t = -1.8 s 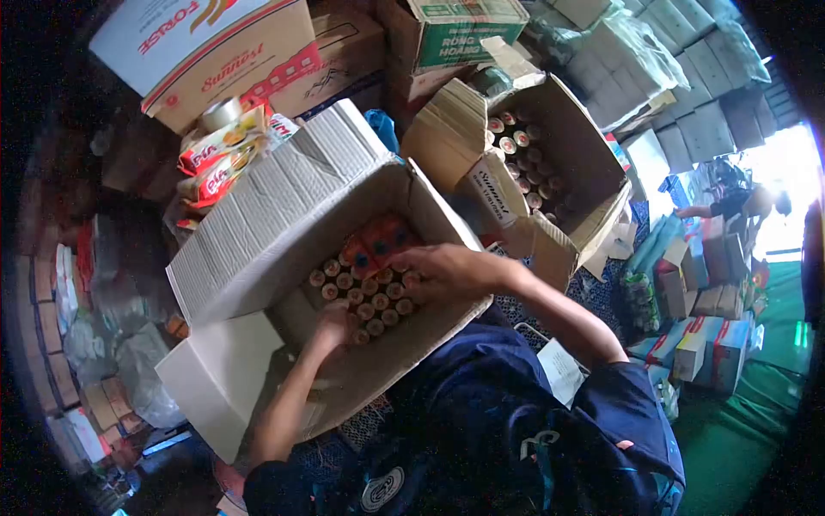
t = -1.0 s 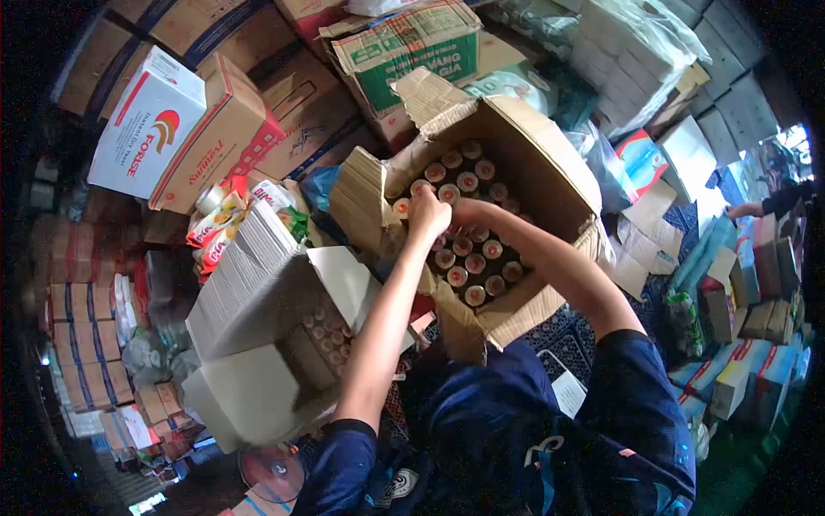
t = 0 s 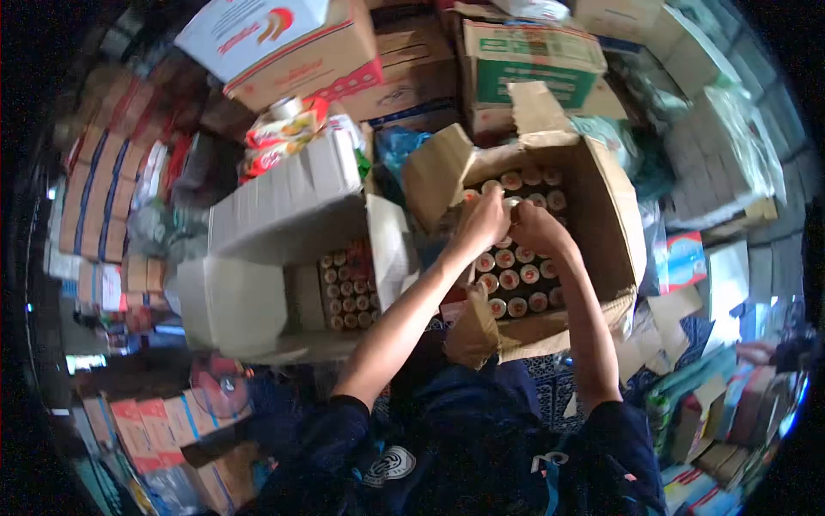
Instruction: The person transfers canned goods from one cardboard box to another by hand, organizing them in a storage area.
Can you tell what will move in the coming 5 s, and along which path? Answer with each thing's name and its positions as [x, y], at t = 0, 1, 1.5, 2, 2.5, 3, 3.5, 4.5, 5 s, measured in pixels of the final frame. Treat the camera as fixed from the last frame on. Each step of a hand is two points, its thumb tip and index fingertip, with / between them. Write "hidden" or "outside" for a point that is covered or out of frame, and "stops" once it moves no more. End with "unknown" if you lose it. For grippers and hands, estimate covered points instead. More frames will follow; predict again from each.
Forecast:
stack of small gold-lidded jars: [512, 205] [301, 271] [319, 268] [323, 265] [314, 263] stops
left hand: [503, 207]/[496, 203] [298, 269]/[296, 265] [309, 273]/[305, 263] [314, 270]/[312, 266] [314, 273]/[313, 272] [315, 273]/[312, 274] [463, 226]/[471, 230] [499, 193]/[516, 220] [513, 202]/[520, 211]
right hand: [509, 231]/[513, 221] [297, 292]/[299, 275] [323, 287]/[327, 269] [312, 290]/[314, 279] [309, 294]/[314, 284] [368, 327]/[369, 306] [514, 214]/[512, 210] [518, 216]/[524, 211] [536, 223]/[533, 214]

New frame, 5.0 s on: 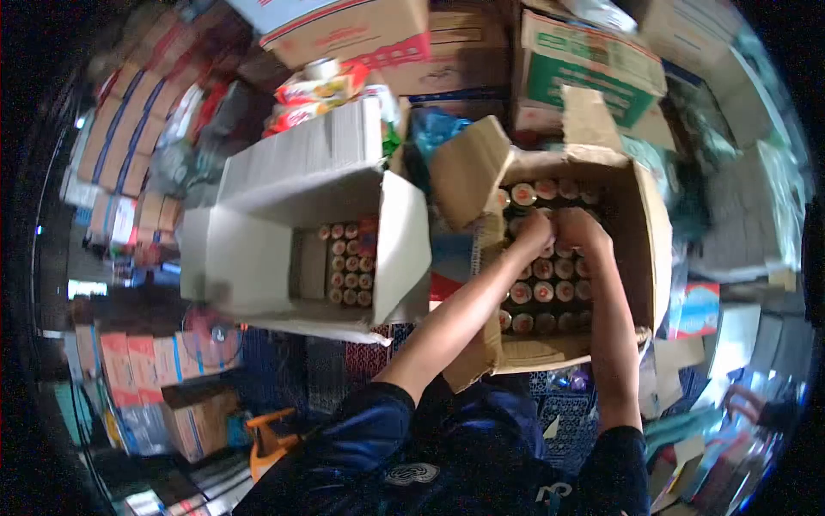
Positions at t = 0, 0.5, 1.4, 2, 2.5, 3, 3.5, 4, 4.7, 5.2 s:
stack of small gold-lidded jars: [548, 219] [552, 217] [442, 224] [307, 240] [338, 249] [339, 250] [326, 248] stops
left hand: [542, 212]/[548, 223] [547, 216]/[544, 215] [409, 223]/[419, 204] [297, 239]/[302, 235] [331, 250]/[333, 244] [333, 255]/[334, 248] [334, 247]/[333, 236] [349, 215]/[353, 207] [555, 216]/[551, 205] [548, 231]/[546, 211]
right hand: [562, 240]/[561, 230] [551, 231]/[551, 218] [429, 245]/[427, 221] [293, 252]/[298, 248] [328, 259]/[330, 254] [325, 262]/[327, 254] [305, 260]/[306, 246] [361, 265]/[348, 251] [566, 227]/[572, 223] [573, 242]/[570, 227]

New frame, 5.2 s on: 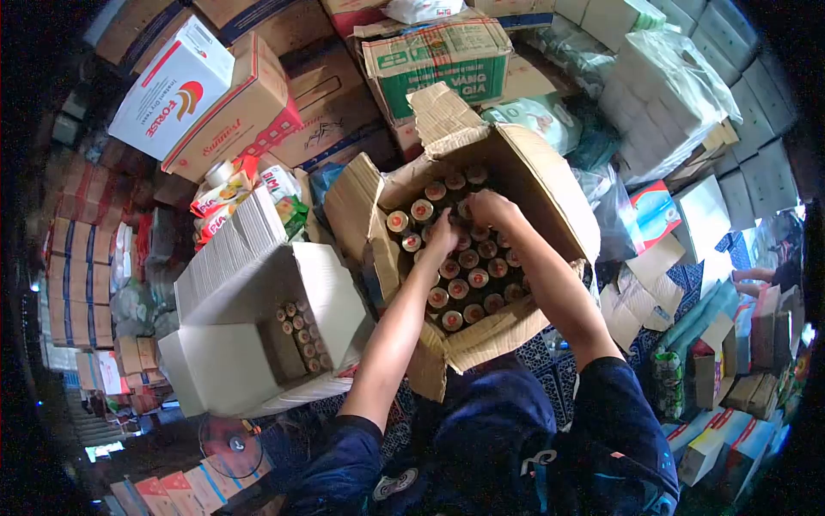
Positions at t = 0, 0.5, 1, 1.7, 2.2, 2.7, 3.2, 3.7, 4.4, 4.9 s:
stack of small gold-lidded jars: [464, 209] [463, 210] [467, 215] [342, 279] [254, 342] [298, 347] [302, 341] [305, 342] [293, 340] [293, 340]
left hand: [456, 224]/[448, 208] [453, 213]/[459, 215] [457, 217]/[456, 213] [345, 264]/[346, 256] [254, 341]/[255, 333] [286, 345]/[291, 337] [299, 341]/[300, 337] [301, 343]/[303, 344] [283, 321]/[282, 320] [323, 317]/[324, 311]
right hand: [480, 223]/[472, 211] [479, 222]/[476, 217] [474, 220]/[478, 217] [349, 280]/[350, 269] [260, 348]/[254, 340] [303, 357]/[303, 347] [308, 349]/[309, 342] [310, 353]/[312, 345] [286, 334]/[288, 322] [404, 237]/[399, 216]

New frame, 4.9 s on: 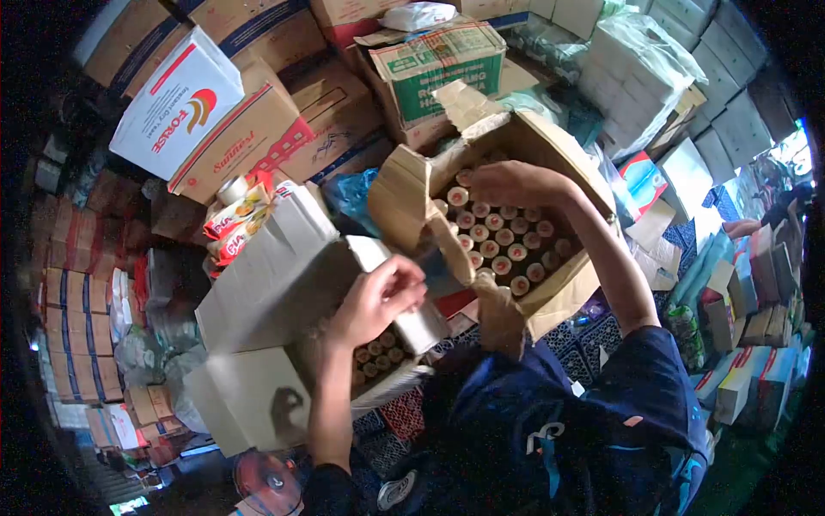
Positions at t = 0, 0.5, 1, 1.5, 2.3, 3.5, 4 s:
stack of small gold-lidded jars: hidden [512, 177] [510, 181] [509, 188] [482, 206] [341, 374] [340, 370]
left hand: [422, 287]/[418, 282] [506, 184]/[490, 173] [516, 188]/[510, 189] [507, 191]/[497, 194] [472, 193]/[465, 195] [331, 373]/[332, 365] [341, 375]/[340, 366]
right hand: [478, 205]/[465, 189] [512, 178]/[519, 179] [520, 193]/[516, 188] [523, 190]/[522, 191] [506, 204]/[486, 194] [349, 382]/[343, 375] [348, 382]/[340, 371]

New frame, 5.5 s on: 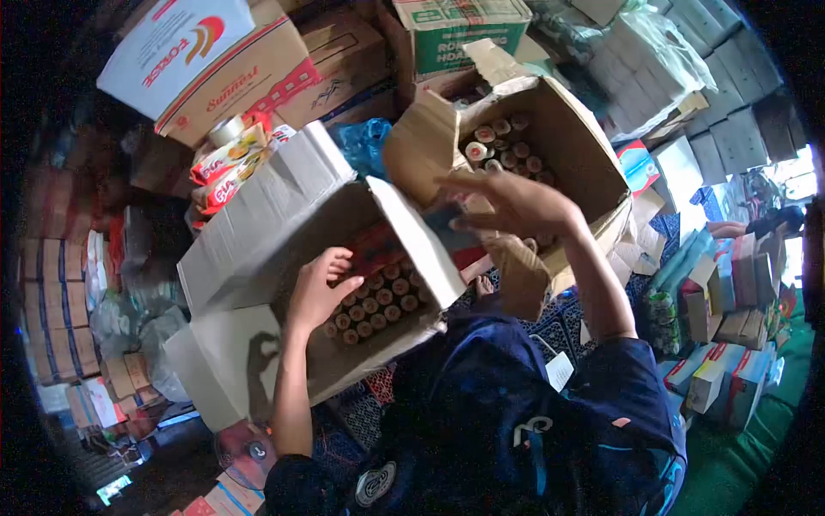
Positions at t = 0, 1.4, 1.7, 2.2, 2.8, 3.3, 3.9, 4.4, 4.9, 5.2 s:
stack of small gold-lidded jars: hidden [468, 174] [491, 163] [465, 179] [293, 326] [335, 348] [343, 341] hidden hidden hidden
left hand: [360, 277]/[349, 256] [468, 157]/[461, 162] [490, 150]/[481, 153] [460, 175]/[453, 167] [290, 324]/[290, 315] [328, 351]/[334, 346] [332, 359]/[335, 355] [338, 357]/[339, 352] [355, 261]/[350, 258] [505, 165]/[501, 172]
right hand: [462, 224]/[439, 185] [461, 172]/[464, 177] [505, 160]/[498, 163] [506, 194]/[482, 175] [293, 346]/[291, 331] [349, 359]/[350, 352] [355, 350]/[349, 343] [332, 350]/[333, 345] [407, 307]/[370, 292] [504, 173]/[490, 174]

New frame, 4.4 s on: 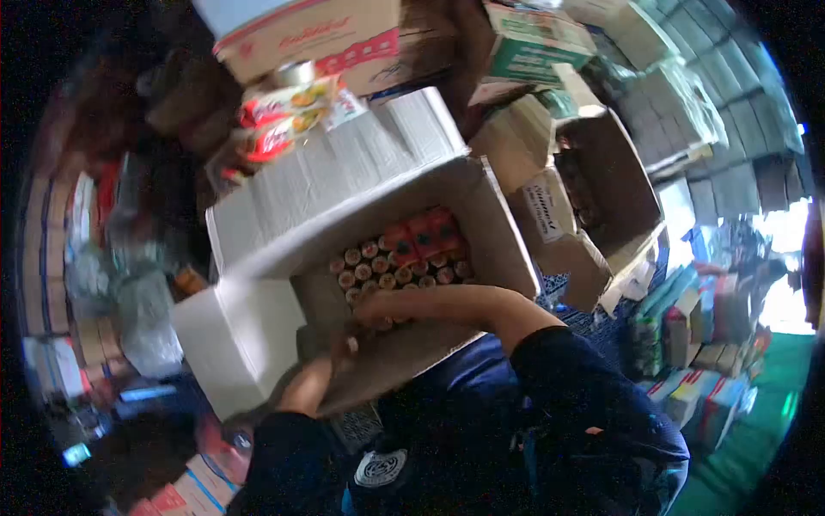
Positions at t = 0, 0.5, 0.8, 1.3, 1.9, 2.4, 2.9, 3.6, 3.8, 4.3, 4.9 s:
stack of small gold-lidded jars: hidden hidden hidden [554, 158] [550, 176] [560, 174] [569, 169] [555, 195] [428, 246] [316, 280] [326, 273]
left hand: [361, 343]/[361, 339] [464, 234]/[455, 232] [604, 176]/[598, 182] [546, 143]/[536, 150] [538, 165]/[531, 167] [557, 176]/[551, 173] [564, 176]/[554, 175] [548, 192]/[543, 179] [415, 237]/[414, 225] [318, 284]/[311, 279] [322, 279]/[316, 274]
right hand: [374, 334]/[373, 329] [520, 285]/[489, 266] [586, 183]/[573, 182] [571, 166]/[566, 163] [562, 179]/[557, 178] [572, 181]/[570, 181] [584, 181]/[582, 176] [582, 211]/[565, 186] [475, 273]/[435, 238] [340, 310]/[335, 292] [338, 305]/[341, 301]

